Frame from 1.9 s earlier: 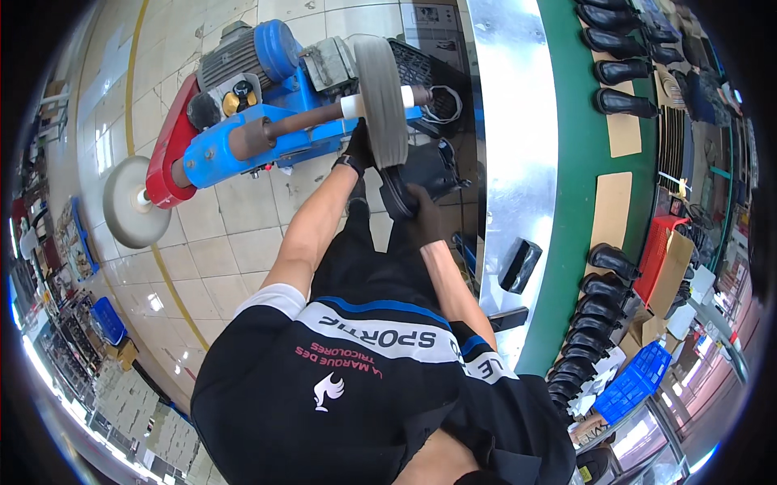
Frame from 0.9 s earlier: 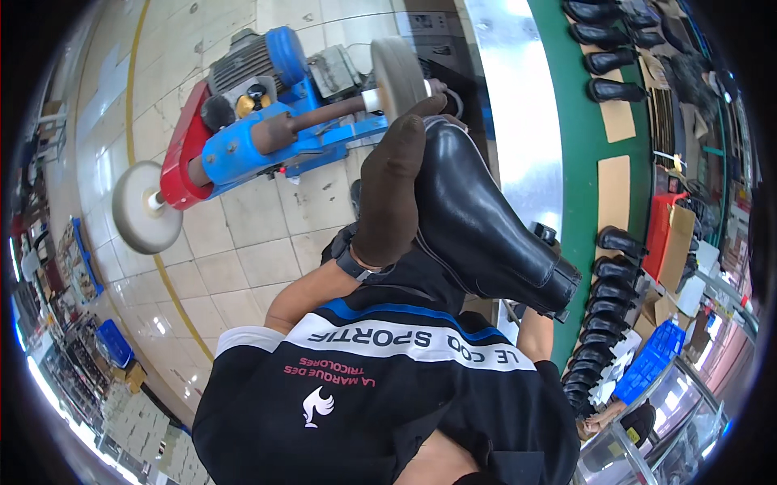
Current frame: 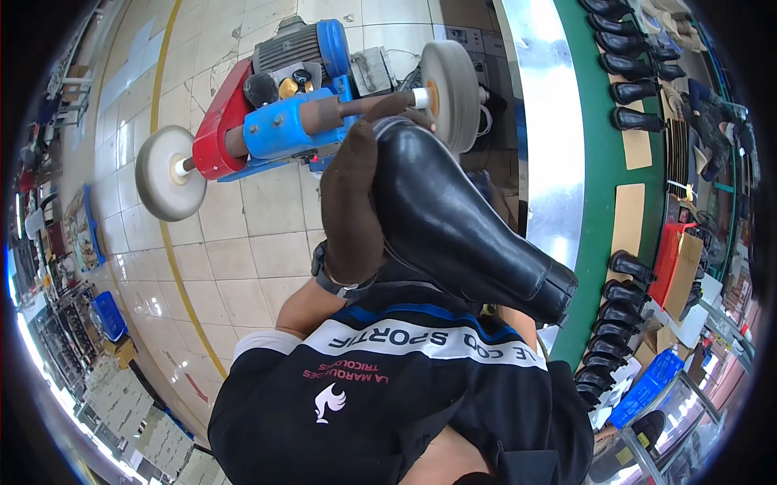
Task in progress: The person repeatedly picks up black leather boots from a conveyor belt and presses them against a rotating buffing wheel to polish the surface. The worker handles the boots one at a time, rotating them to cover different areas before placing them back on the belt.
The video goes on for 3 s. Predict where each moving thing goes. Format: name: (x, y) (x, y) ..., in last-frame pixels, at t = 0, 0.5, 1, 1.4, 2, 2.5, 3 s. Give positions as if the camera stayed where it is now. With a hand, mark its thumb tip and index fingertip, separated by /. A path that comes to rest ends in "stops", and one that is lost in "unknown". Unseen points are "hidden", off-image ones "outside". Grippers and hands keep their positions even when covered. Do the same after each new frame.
black leather ankle boot: (461, 224) (435, 236) (446, 224) (486, 218) (494, 233) (466, 187) (459, 177)
black polishing wax block: (503, 204) (452, 166) (462, 167) (551, 220) (548, 229) stops
left hand: (345, 125)/(407, 103) (311, 155)/(363, 125) (320, 139)/(376, 117) (382, 116)/(445, 104) (431, 158)/(458, 173) (418, 125)/(448, 133) (419, 127)/(447, 136)
right hand: (462, 197)/(485, 173) (436, 183)/(460, 163) (445, 186)/(470, 159) (539, 227)/(556, 226) (506, 270)/(508, 249) (468, 203)/(463, 200) (458, 187)/(457, 183)

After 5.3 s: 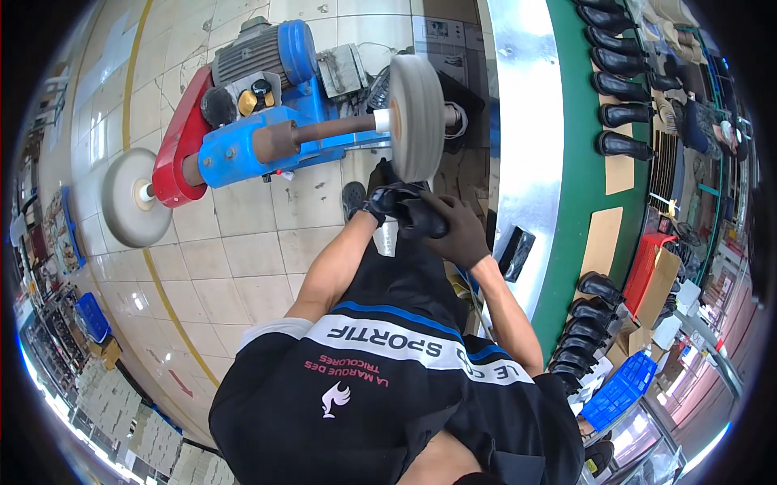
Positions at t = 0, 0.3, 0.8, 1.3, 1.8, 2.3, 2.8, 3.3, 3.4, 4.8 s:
black leather ankle boot: (410, 209) (403, 201) (429, 197) (421, 209) (420, 208) (426, 195) (417, 227) (436, 223) (436, 218) (382, 186)
left hand: (402, 169)/(411, 161) (409, 175)/(415, 166) (374, 163)/(386, 164) (424, 150)/(415, 152) (459, 294)/(462, 287) (400, 148)/(418, 154) (391, 221)/(385, 194) (398, 159)/(412, 167) (396, 156)/(408, 166) (354, 184)/(354, 174)
right hand: (427, 240)/(426, 195) (420, 228)/(424, 189) (451, 197)/(436, 199) (435, 214)/(421, 211) (429, 220)/(409, 223) (425, 188)/(412, 187) (417, 276)/(455, 220) (453, 241)/(440, 231) (460, 229)/(440, 224) (422, 170)/(405, 179)

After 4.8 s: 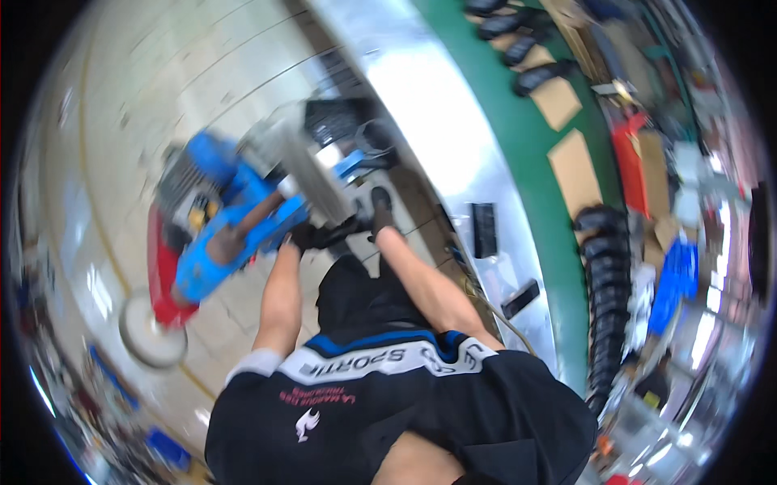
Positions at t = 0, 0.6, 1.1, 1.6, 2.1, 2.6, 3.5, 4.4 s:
black leather ankle boot: (340, 230) (581, 166) (595, 199) stops
black leather ankle boot: (541, 76) (541, 76) (541, 76) (545, 81) (480, 154) (402, 244) (373, 258) (391, 220)
left hand: (321, 240)/(318, 230) (378, 185)/(404, 192) (386, 201)/(390, 211) (417, 171)/(418, 175) (396, 145)/(430, 148) (374, 256)/(371, 234) (317, 209)/(357, 204) (351, 205)/(340, 195)
right hand: (362, 199)/(357, 214) (580, 199)/(571, 197) (558, 161)/(558, 174) (533, 73)/(543, 80) (542, 178)/(579, 102) (437, 293)/(418, 232) (392, 298)/(390, 252) (405, 220)/(392, 223)

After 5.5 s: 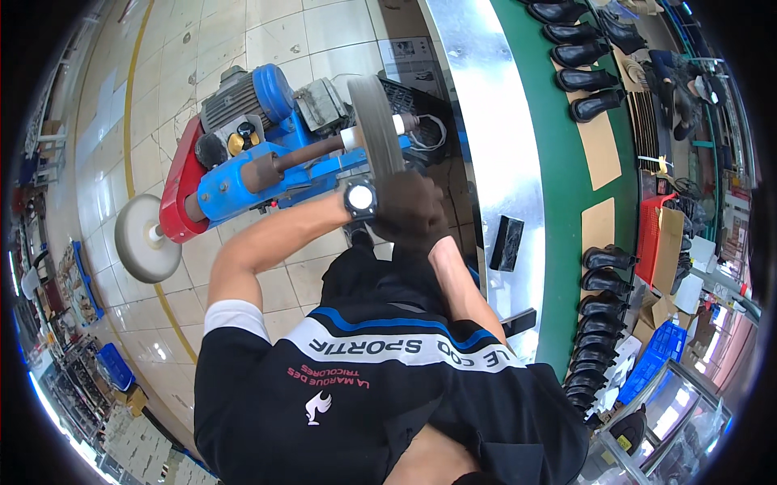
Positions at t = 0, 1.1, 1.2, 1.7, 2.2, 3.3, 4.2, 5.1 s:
black leather ankle boot: (407, 218) (377, 206) (381, 208) (404, 213) (394, 208) (412, 227) (376, 231) (382, 202)
left hand: (427, 226)/(426, 216) (381, 218)/(378, 202) (379, 219)/(379, 207) (376, 180)/(377, 179) (365, 183)/(367, 177) (382, 184)/(397, 171) (368, 200)/(378, 193) (361, 217)/(361, 209)
right hand: (399, 189)/(384, 198) (379, 227)/(371, 197) (383, 232)/(378, 201) (401, 218)/(388, 228) (389, 212)/(380, 225) (440, 245)/(425, 233) (432, 234)/(394, 231) (393, 210)/(389, 207)

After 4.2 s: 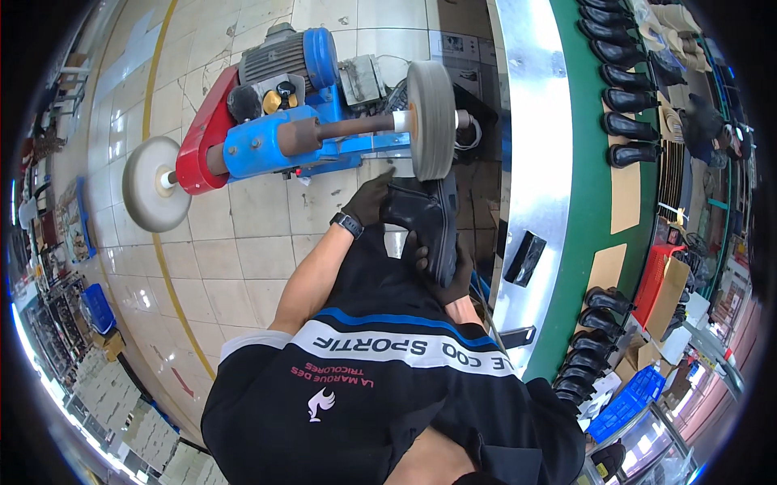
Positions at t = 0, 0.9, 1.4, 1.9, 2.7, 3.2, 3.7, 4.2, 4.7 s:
black leather ankle boot: (425, 222) (418, 192) (597, 249) (619, 281) (612, 296) stops
black leather ankle boot: (633, 154) (633, 154) (633, 154) (633, 154) (634, 174) (645, 190) (500, 256) (479, 259) (365, 208)
left hand: (404, 187)/(415, 183) (387, 202)/(388, 193) (526, 166)/(537, 178) (471, 132)/(472, 134) (492, 196)/(483, 181) (574, 162)/(584, 176) (418, 149)/(457, 181) (418, 176)/(460, 190) (327, 174)/(350, 160)
right hand: (465, 236)/(427, 225) (422, 202)/(417, 198) (585, 262)/(579, 260) (586, 260)/(584, 267) (628, 162)/(631, 164) (593, 221)/(641, 189) (530, 320)/(535, 239) (480, 318)/(495, 261) (510, 260)/(525, 270)

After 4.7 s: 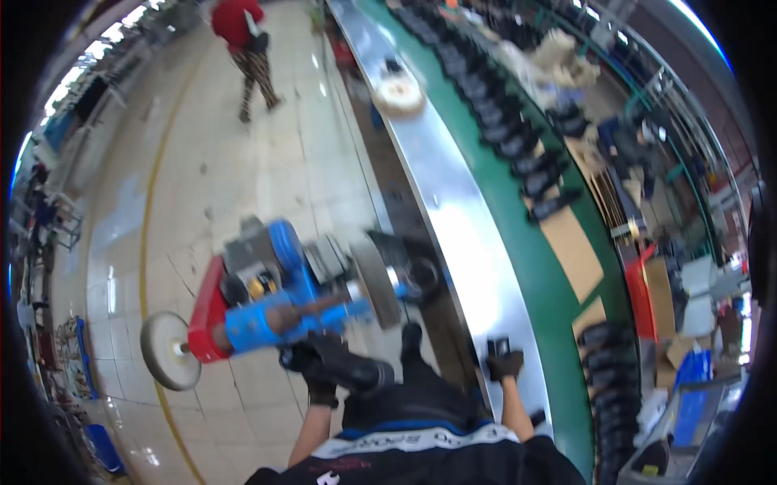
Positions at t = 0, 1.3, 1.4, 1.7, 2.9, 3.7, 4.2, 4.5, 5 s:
black leather ankle boot: (338, 366) (292, 377) (292, 379) (295, 380) (346, 355) (429, 374) (415, 352) (404, 335) (410, 363)
black polishing wax block: (498, 353) (393, 327) (393, 329) (394, 328) (499, 334) (508, 350) stops
left hand: (301, 348)/(315, 332) (264, 374)/(271, 355) (262, 376)/(271, 355) (258, 378)/(270, 357) (318, 332)/(325, 319) (397, 336)/(407, 330) (358, 306)/(390, 302) (353, 288)/(382, 291) (356, 319)/(391, 319)
right hand: (488, 357)/(506, 357) (386, 345)/(399, 312) (387, 346)/(399, 313) (386, 346)/(400, 313) (493, 334)/(511, 326) (451, 387)/(447, 374) (428, 356)/(419, 355) (406, 337)/(397, 336) (429, 391)/(426, 353)

